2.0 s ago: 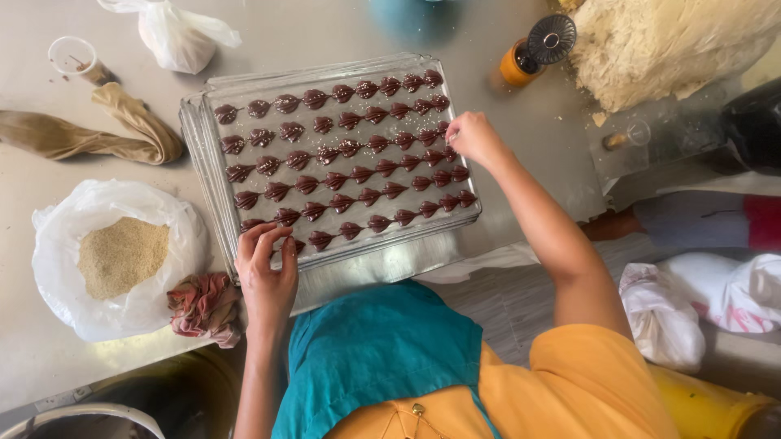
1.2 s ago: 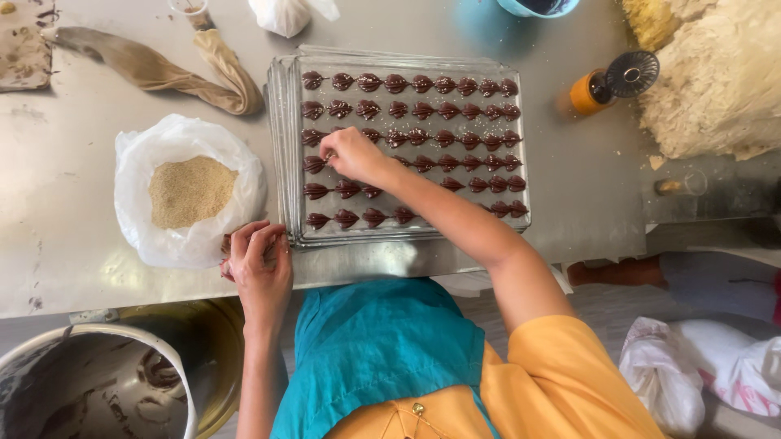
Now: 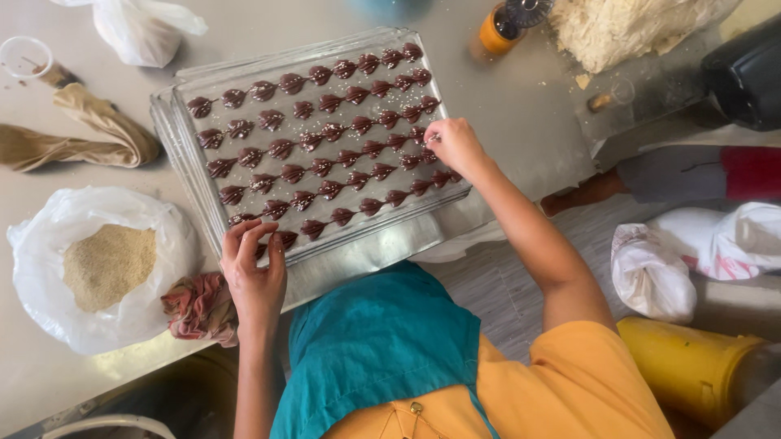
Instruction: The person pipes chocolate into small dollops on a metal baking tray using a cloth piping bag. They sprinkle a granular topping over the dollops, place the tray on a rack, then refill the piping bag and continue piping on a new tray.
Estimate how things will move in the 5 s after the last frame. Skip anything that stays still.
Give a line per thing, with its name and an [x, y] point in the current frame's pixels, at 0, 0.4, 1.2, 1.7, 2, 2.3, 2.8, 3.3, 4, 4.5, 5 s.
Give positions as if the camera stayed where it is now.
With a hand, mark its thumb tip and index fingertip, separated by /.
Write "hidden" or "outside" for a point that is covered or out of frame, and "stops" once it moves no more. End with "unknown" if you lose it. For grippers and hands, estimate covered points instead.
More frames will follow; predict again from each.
left hand: [276, 238]/[272, 227] [286, 234]/[284, 223] [210, 280]/[204, 273] [150, 326]/[141, 321] [143, 364]/[130, 362] [171, 364]/[158, 361] [183, 337]/[173, 333] [181, 300]/[171, 291] [166, 281]/[161, 272] [179, 277]/[174, 268] [169, 286]/[166, 278]
right hand: [428, 143]/[426, 139] [446, 176]/[441, 172] [269, 236]/[255, 237] [241, 243]/[227, 247] [283, 225]/[273, 223] [269, 176]/[266, 177] [257, 161]/[265, 162] [242, 159]/[220, 152] [302, 150]/[291, 137] [318, 163]/[302, 150] [267, 168]/[236, 159]

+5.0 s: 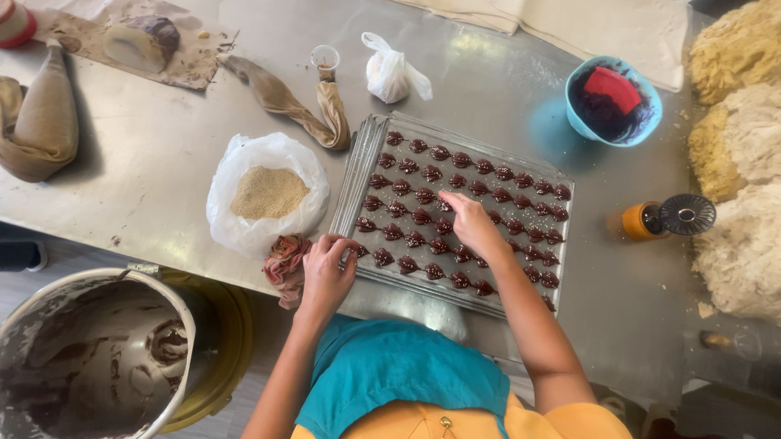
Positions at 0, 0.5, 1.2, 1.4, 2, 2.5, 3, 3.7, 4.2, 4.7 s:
metal baking tray with sprinkled chocolate dollops: [463, 217] [463, 217] [463, 217] [463, 217] [463, 217] [462, 207] [477, 215] [353, 240] [130, 409] outside
left hand: [353, 255]/[356, 248] [356, 264]/[356, 256] [350, 254]/[347, 238] [352, 254]/[352, 244] [359, 259]/[361, 246] [405, 287]/[411, 281] [449, 301]/[443, 268] outside/[291, 379] outside outside
right hand: [458, 211]/[441, 193] [430, 203]/[439, 210] [477, 214]/[466, 204] [479, 224]/[485, 227] [587, 315]/[585, 312] [563, 305]/[561, 307] [583, 323]/[577, 287] [488, 414]/[482, 351] outside/[287, 410] outside/[135, 416]

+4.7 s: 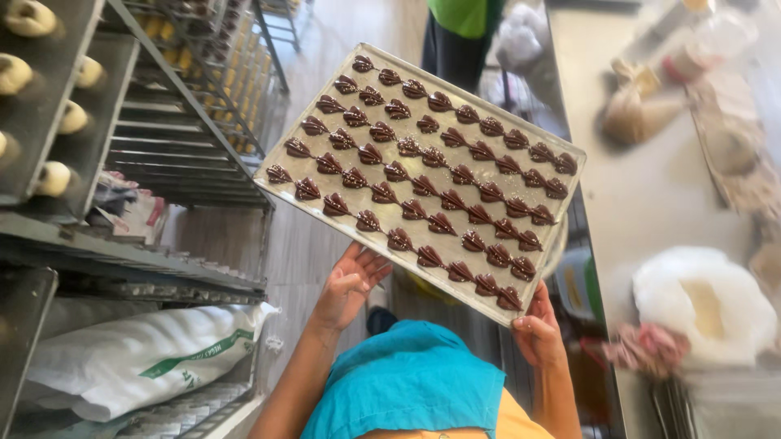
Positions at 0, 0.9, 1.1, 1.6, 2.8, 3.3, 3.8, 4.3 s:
metal baking tray with sprinkled chocolate dollops: [427, 178] [387, 112] [375, 119] [314, 104] [249, 111] [243, 98] [221, 22] outside
left hand: [364, 285]/[377, 230] [336, 164]/[345, 152] [332, 170]/[335, 163] [294, 164]/[289, 148] [296, 223]/[290, 205] [271, 201]/[262, 180] [236, 105]/[201, 73] [221, 71]/[170, 22]
right hand: [519, 325]/[522, 273] [444, 174]/[446, 146] [426, 180]/[427, 155] [390, 165]/[385, 139] [292, 153]/[283, 126] [293, 149]/[284, 124] [290, 96]/[276, 62] [276, 45]/[258, 4]

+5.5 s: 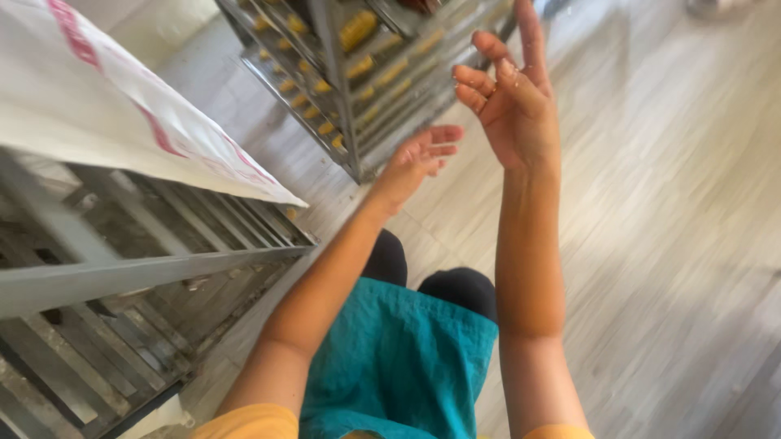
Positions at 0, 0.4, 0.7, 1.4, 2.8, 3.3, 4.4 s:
left hand: [437, 164]/[458, 129] [455, 137]/[477, 112] [503, 186]/[517, 170] [453, 321]/[462, 324] outside outside outside
right hand: [506, 67]/[527, 6] [565, 118]/[566, 80] [573, 157]/[575, 131] [544, 343]/[551, 332] outside outside outside

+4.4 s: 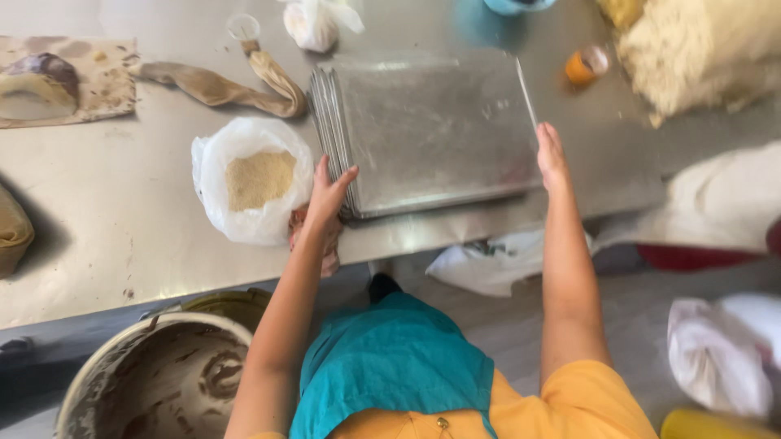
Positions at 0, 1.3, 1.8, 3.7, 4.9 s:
metal baking tray: [437, 134] [450, 169] stops
tan cloth piping bag: [244, 95] [251, 131] [238, 97] [426, 9] [475, 88]
left hand: [355, 170]/[325, 156] [294, 162]/[269, 137] [235, 138]/[217, 96] [436, 26]/outside [449, 79]/[435, 61]
right hand: [542, 121]/[543, 117] [272, 125]/[288, 105] [207, 64]/[209, 49] outside [439, 75]/[434, 61]

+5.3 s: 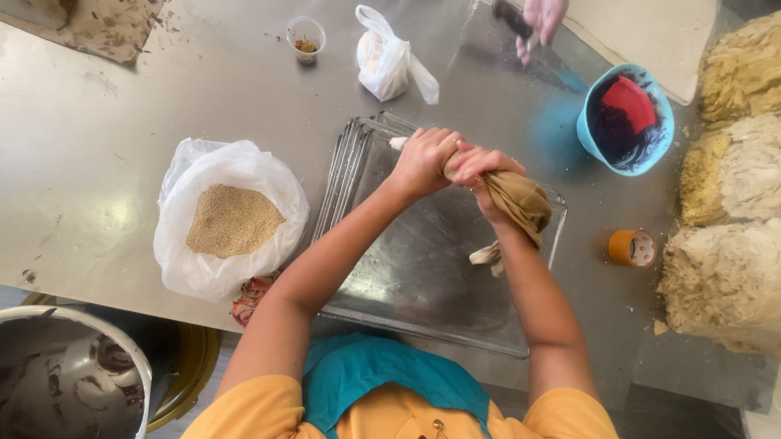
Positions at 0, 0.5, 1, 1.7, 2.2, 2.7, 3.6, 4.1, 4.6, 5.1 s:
tan cloth piping bag: [488, 183] [461, 185] [473, 190] [511, 209] [548, 224] [577, 241] [635, 269] [654, 280] [602, 293] [456, 232]
left hand: [464, 169]/[456, 152] [443, 171]/[433, 160] [457, 170]/[449, 161] [496, 187]/[488, 180] [531, 205]/[531, 191] [561, 220]/[559, 212] [619, 251]/[625, 243] [641, 263]/[648, 253] [566, 255]/[571, 241] [448, 209]/[449, 196]
right hand: [465, 174]/[470, 175] [438, 157]/[446, 179] [447, 159]/[458, 174] [491, 176]/[502, 195] [531, 189]/[542, 207] [564, 203]/[570, 222] [629, 234]/[632, 251] [651, 243]/[649, 262] [577, 282]/[577, 282] [412, 207]/[437, 219]

